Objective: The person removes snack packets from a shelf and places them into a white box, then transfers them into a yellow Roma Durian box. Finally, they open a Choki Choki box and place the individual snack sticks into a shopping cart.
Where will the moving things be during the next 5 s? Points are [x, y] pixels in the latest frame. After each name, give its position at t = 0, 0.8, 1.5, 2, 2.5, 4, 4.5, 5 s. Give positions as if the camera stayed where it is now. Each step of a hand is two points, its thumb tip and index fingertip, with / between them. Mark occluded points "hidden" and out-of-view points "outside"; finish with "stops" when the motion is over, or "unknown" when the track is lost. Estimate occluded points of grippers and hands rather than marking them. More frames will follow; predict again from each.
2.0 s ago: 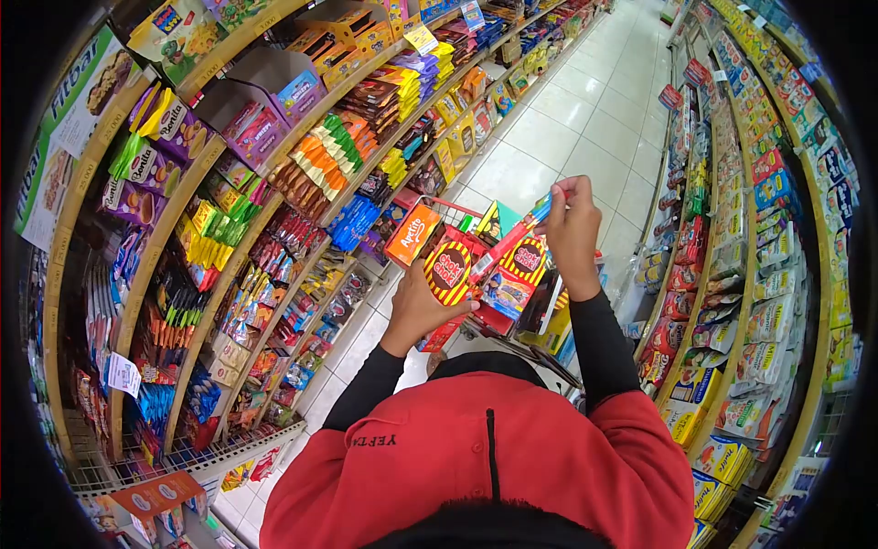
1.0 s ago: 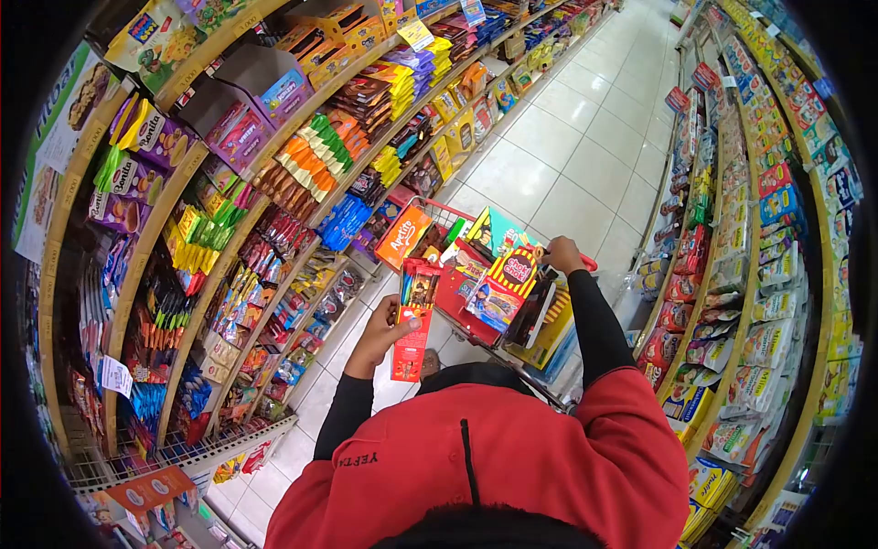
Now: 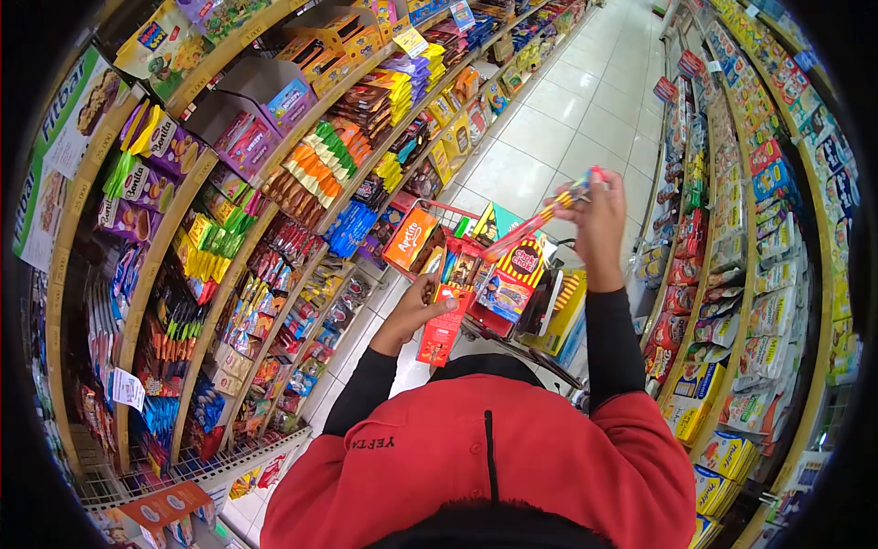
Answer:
red and yellow Choki Choki box: [447, 305] [442, 303] [432, 313] [432, 306] [427, 297] [429, 304] [414, 312] [424, 303]
Choki Choki snack stick: [538, 218] [466, 265] hidden hidden hidden hidden hidden hidden
Choki Choki snack stick: hidden hidden hidden [570, 200] [485, 247] hidden hidden hidden
Choki Choki snack stick: hidden hidden hidden hidden hidden hidden [544, 230] [509, 214]
left hand: [454, 302]/[447, 280] [451, 303]/[441, 276] [439, 315]/[425, 293] [440, 308]/[424, 282] [450, 316]/[417, 269] [433, 306]/[426, 279] [419, 311]/[412, 285] [428, 302]/[427, 274]
right hand: [598, 172]/[594, 174] [475, 272]/[481, 266] [525, 240]/[541, 238] [603, 169]/[604, 167] [520, 198]/[519, 195] [525, 205]/[526, 200] [549, 215]/[549, 216] [560, 162]/[553, 165]

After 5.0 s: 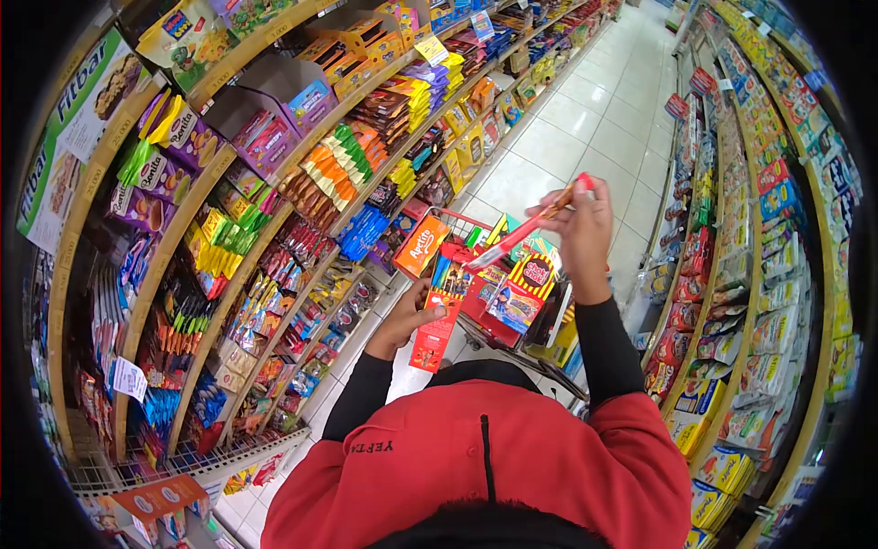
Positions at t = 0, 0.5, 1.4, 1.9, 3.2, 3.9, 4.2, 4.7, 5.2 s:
red and yellow Choki Choki box: [439, 310] [429, 315] [437, 311] [452, 310] [422, 317] [418, 317] [413, 317] [412, 316] [419, 317]
Choki Choki snack stick: [528, 226] [484, 256] [464, 273] [479, 265] hidden hidden hidden hidden hidden
Choki Choki snack stick: hidden hidden hidden hidden [550, 234] [453, 263] [458, 256] [446, 269] [442, 275]
left hand: [443, 309]/[442, 282] [440, 313]/[432, 284] [446, 317]/[441, 279] [461, 317]/[452, 281] [431, 325]/[419, 291] [428, 316]/[424, 291] [421, 317]/[416, 290] [420, 317]/[415, 285] [431, 319]/[425, 285]
right hand: [580, 178]/[573, 181] [524, 209]/[530, 208] [461, 295]/[472, 276] [484, 285]/[492, 279] [569, 197]/[571, 203] [457, 231]/[468, 214] [479, 216]/[489, 202] [451, 246]/[458, 232] [440, 285]/[442, 254]

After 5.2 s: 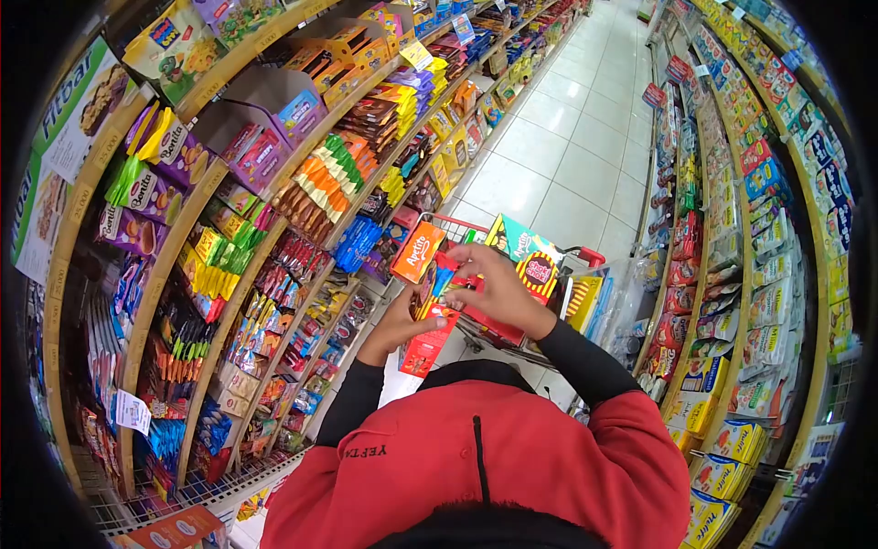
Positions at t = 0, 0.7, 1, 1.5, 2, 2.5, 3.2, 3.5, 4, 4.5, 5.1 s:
red and yellow Choki Choki box: [431, 323] [439, 326] [442, 327] [428, 327] [424, 322] [420, 325] [434, 312] [432, 312] [444, 329] [452, 346] [451, 338]
red and yellow Choki Choki box: [528, 284] [519, 310] [519, 313] [515, 299] [510, 270] [513, 274] [528, 285] stops
Choki Choki snack stick: hidden hidden hidden hidden hidden hidden [559, 238] [524, 274] [491, 313] [501, 349] [487, 331]
left hand: [444, 324]/[432, 290] [447, 324]/[429, 300] [451, 325]/[431, 301] [437, 326]/[419, 300] [430, 321]/[416, 295] [428, 324]/[414, 296] [452, 345]/[413, 280] [450, 339]/[410, 276] [452, 351]/[426, 288] [447, 368]/[437, 302] [447, 362]/[437, 296]
right hand: [453, 288]/[453, 257] [525, 271]/[545, 267] [523, 271]/[539, 269] [517, 285]/[516, 272] [517, 286]/[524, 275] [510, 285]/[510, 276] [619, 214]/[607, 210] [577, 259]/[570, 246] [524, 325]/[543, 303] [530, 351]/[532, 353] [489, 343]/[489, 330]

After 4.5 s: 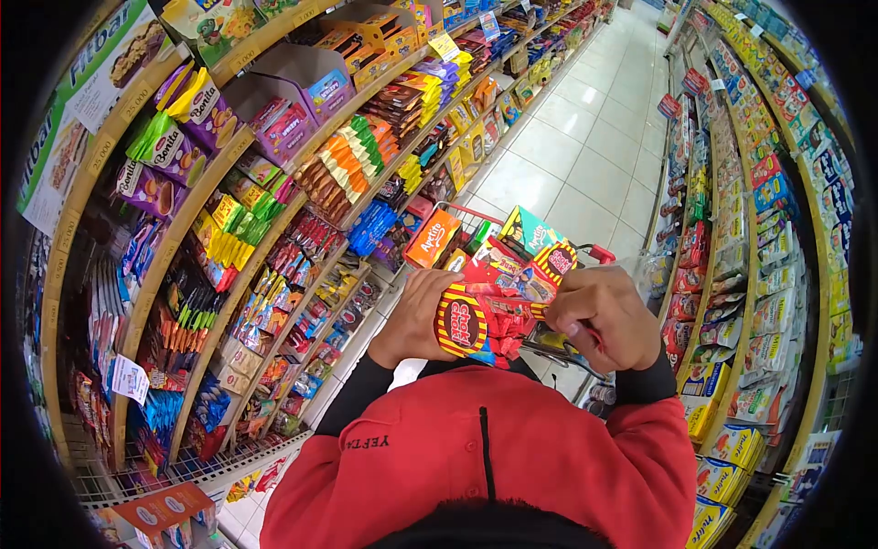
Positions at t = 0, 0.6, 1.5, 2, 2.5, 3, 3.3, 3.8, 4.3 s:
red and yellow Choki Choki box: [473, 321] [472, 314] [489, 289] [469, 291] [465, 294] [457, 296] [468, 302] [446, 314] [418, 378]
Choki Choki snack stick: [535, 312] [515, 300] hidden hidden hidden hidden hidden hidden hidden
Choki Choki snack stick: hidden hidden hidden hidden hidden [589, 222] [536, 244] [527, 279] [447, 348]
left hand: [465, 344]/[462, 276] [465, 339]/[463, 269] [487, 321]/[477, 256] [477, 322]/[452, 265] [471, 327]/[447, 268] [463, 329]/[442, 267] [463, 328]/[449, 270] [441, 339]/[423, 281] [418, 399]/[383, 353]
right hand: [561, 316]/[566, 314] [517, 313]/[518, 299] [564, 232]/[571, 217] [551, 279]/[552, 272] [535, 280]/[533, 265] [592, 223]/[600, 211] [563, 236]/[595, 204] [562, 277]/[601, 241] [451, 345]/[457, 314]

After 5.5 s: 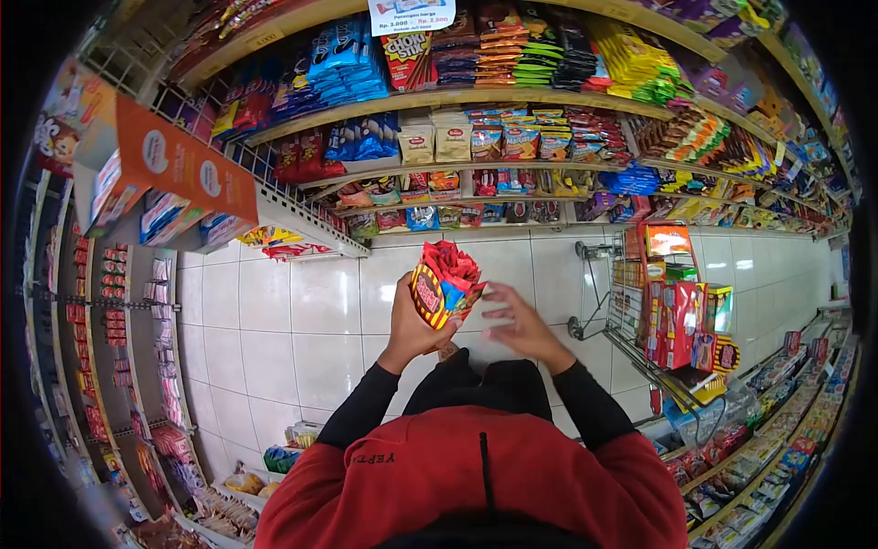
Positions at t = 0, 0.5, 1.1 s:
red and yellow Choki Choki box: [442, 291] [489, 230] [491, 189]
left hand: [459, 323]/[423, 275] [482, 250]/[457, 217] [445, 161]/[438, 154]
right hand: [485, 330]/[492, 284] [485, 255]/[494, 238] [482, 186]/[495, 180]

